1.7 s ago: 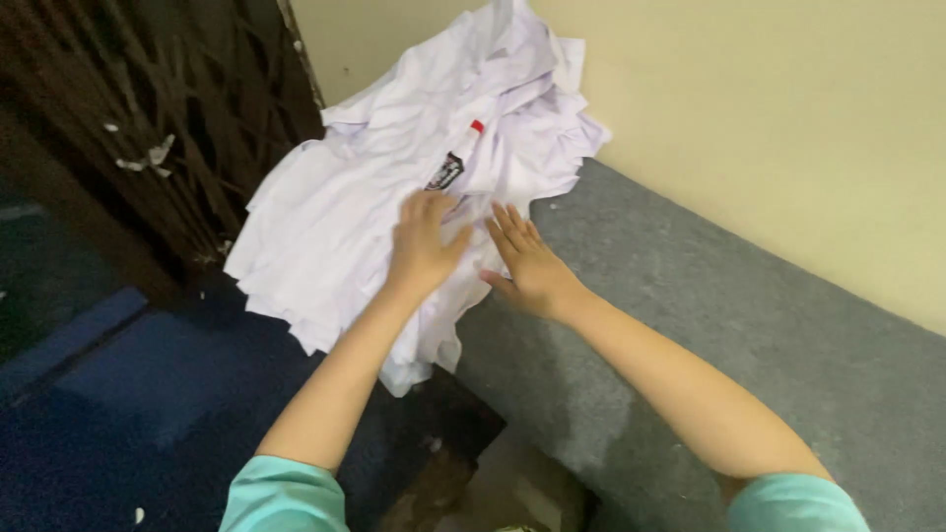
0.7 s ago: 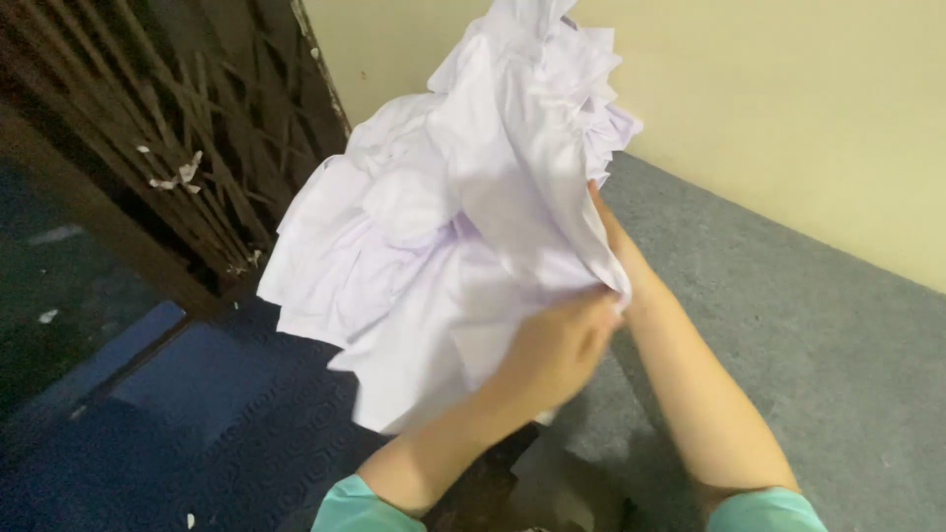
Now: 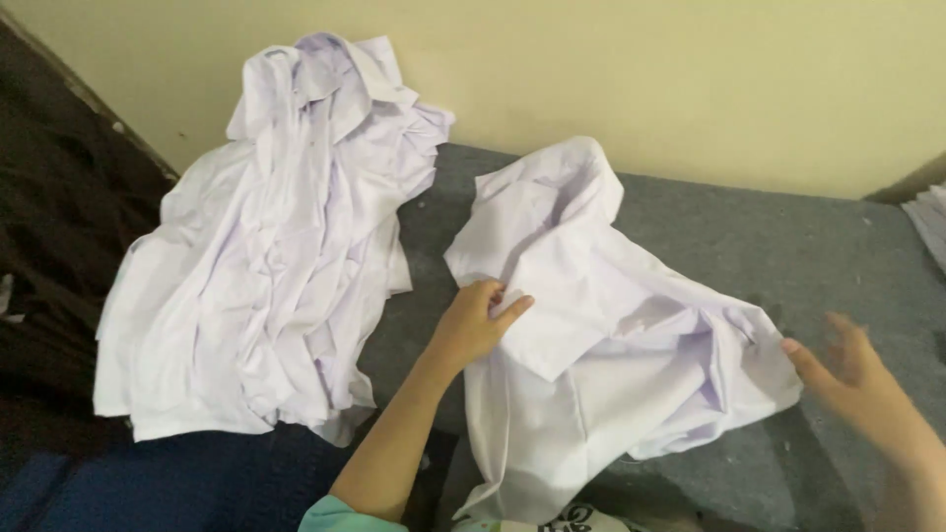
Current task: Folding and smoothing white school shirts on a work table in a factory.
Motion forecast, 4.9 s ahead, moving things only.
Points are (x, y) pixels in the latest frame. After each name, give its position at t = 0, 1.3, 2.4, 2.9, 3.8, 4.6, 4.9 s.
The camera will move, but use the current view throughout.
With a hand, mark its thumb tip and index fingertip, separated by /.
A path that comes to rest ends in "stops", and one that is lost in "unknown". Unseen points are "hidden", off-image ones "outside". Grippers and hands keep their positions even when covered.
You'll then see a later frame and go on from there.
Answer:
white school shirt with chest badge: (599, 332) (779, 137) (665, 335) (654, 342) (634, 356) stops
left hand: (528, 300)/(490, 302) outside (439, 376)/(426, 397) (485, 307)/(462, 271) (461, 218)/(450, 203) (501, 216)/(476, 186) (474, 194)/(467, 182)

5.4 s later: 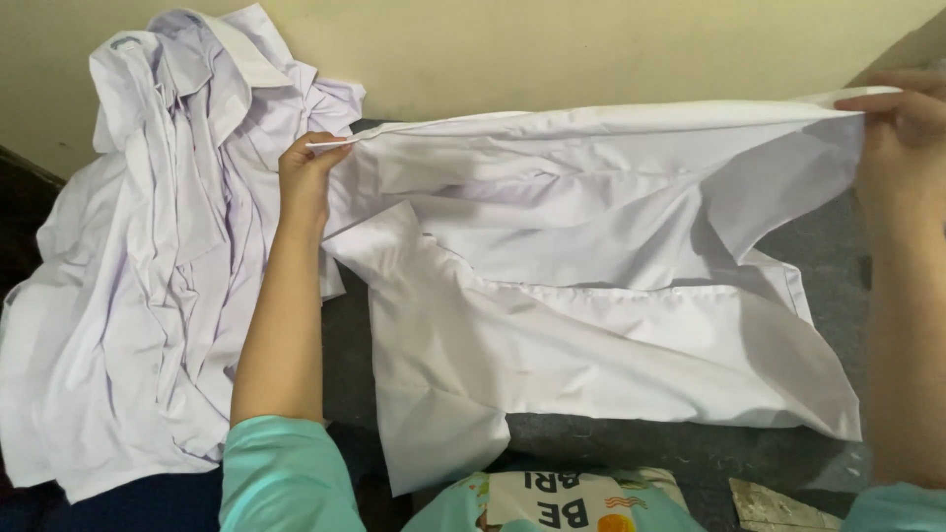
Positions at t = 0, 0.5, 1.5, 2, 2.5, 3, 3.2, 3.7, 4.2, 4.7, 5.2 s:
white school shirt with chest badge: (591, 281) (585, 318) (592, 331) (600, 303) (580, 281) (582, 287) (573, 283) (575, 297) (573, 302) (566, 292) (565, 281)
left hand: (350, 150)/(339, 143) (352, 283)/(372, 257) (473, 171)/(434, 166) (430, 114)/(432, 130) (400, 116)/(374, 107) (387, 334)/(365, 351) (383, 340)/(370, 367) (361, 388)/(352, 410) (384, 323)/(361, 302) (381, 253)/(346, 262) (351, 278)/(302, 261)
right hand: (864, 122)/(834, 113) (792, 299)/(798, 281) (790, 299)/(810, 324) (829, 241)/(830, 247) (785, 145)/(798, 127) (797, 340)/(824, 358) (801, 355)/(819, 363) (829, 414)/(843, 431) (832, 383)/(836, 388) (777, 323)/(783, 322) (789, 318)/(808, 311)

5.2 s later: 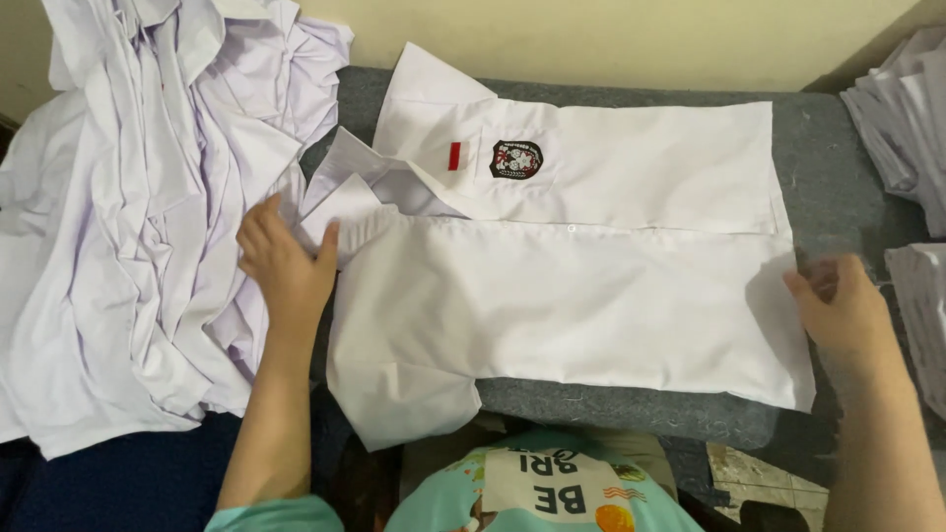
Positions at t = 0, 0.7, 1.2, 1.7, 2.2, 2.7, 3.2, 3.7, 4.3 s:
left hand: (339, 227)/(287, 207) (327, 313)/(335, 328) (355, 371)/(361, 353) (372, 382)/(395, 367) (394, 372)/(415, 367) (366, 404)/(350, 451) (349, 377)/(342, 389) (490, 382)/(502, 345) (448, 364)/(463, 327)
right hand: (789, 279)/(808, 272) (815, 404)/(827, 359) (806, 389)/(829, 360) (685, 394)/(685, 376) (496, 398)/(501, 376) (508, 442)/(485, 423) (641, 402)/(631, 357) (786, 385)/(805, 390) (809, 407)/(820, 416)

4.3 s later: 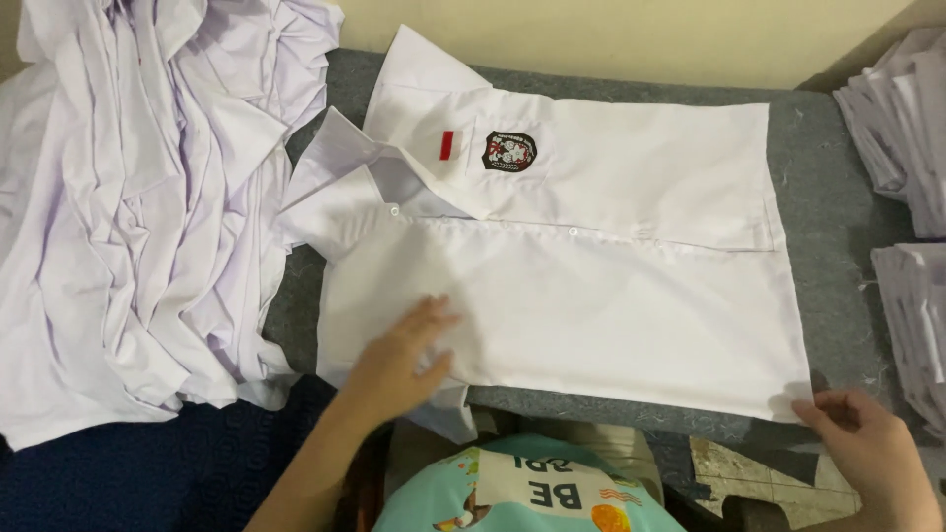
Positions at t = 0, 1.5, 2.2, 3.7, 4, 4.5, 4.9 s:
left hand: (443, 355)/(458, 318) (392, 132)/(384, 117) (330, 204)/(306, 208) (505, 214)/(491, 177) (499, 215)/(489, 179) (540, 183)/(532, 156) (556, 104)/(551, 103)
right hand: (801, 401)/(811, 410) (779, 183)/(771, 186) (784, 242)/(799, 240) (608, 211)/(616, 188) (745, 195)/(763, 178) (633, 213)/(631, 191) (617, 169)/(637, 153)

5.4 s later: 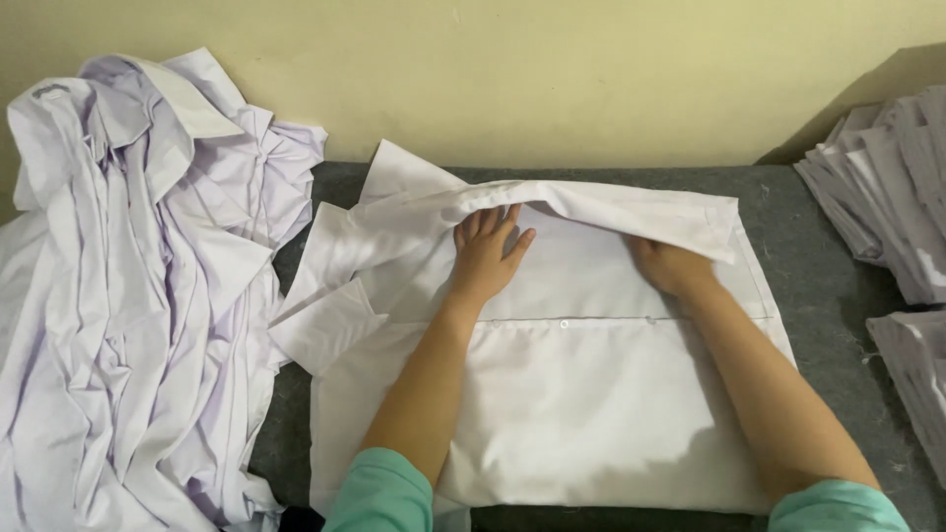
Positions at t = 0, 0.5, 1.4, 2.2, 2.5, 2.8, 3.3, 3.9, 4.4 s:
left hand: (532, 233)/(518, 204) (511, 221)/(501, 186) (523, 238)/(504, 205) (521, 239)/(503, 205) (521, 237)/(502, 205) (521, 237)/(503, 204) (521, 236)/(502, 205) (620, 313)/(619, 277) (685, 446)/(702, 377)
right hand: (627, 230)/(637, 214) (644, 232)/(664, 195) (731, 250)/(721, 251) (704, 304)/(699, 301) (730, 303)/(723, 313) (732, 316)/(724, 321) (742, 292)/(746, 300) (821, 218)/(824, 247) (786, 347)/(777, 342)

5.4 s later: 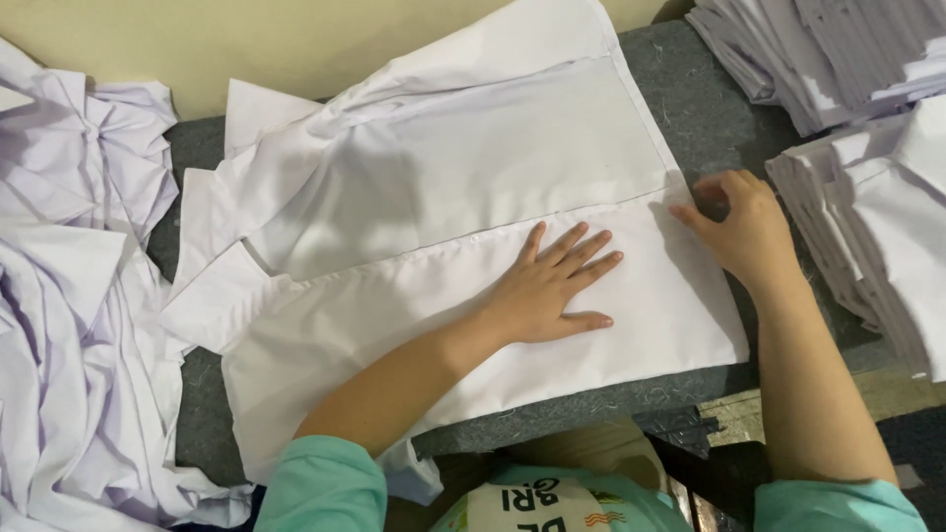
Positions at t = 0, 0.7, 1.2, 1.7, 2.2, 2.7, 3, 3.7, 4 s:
white school shirt with chest badge: (466, 232) (464, 237) (468, 235) (465, 241) (469, 236) (470, 234) (462, 237) (455, 248) (457, 246)
left hand: (610, 322)/(621, 255) (609, 324)/(624, 260) (435, 331)/(411, 268) (280, 340)/(244, 306) (234, 362)/(233, 382) (256, 402)/(228, 390) (254, 424)/(237, 448) (258, 442)/(250, 453) (223, 406)/(233, 418)
right hand: (680, 209)/(701, 205) (684, 189)/(691, 177) (694, 186)/(689, 183) (709, 210)/(712, 200) (715, 247)/(738, 241) (734, 251)/(769, 242) (719, 264)/(748, 275) (725, 302)/(740, 268) (726, 270)/(752, 259)

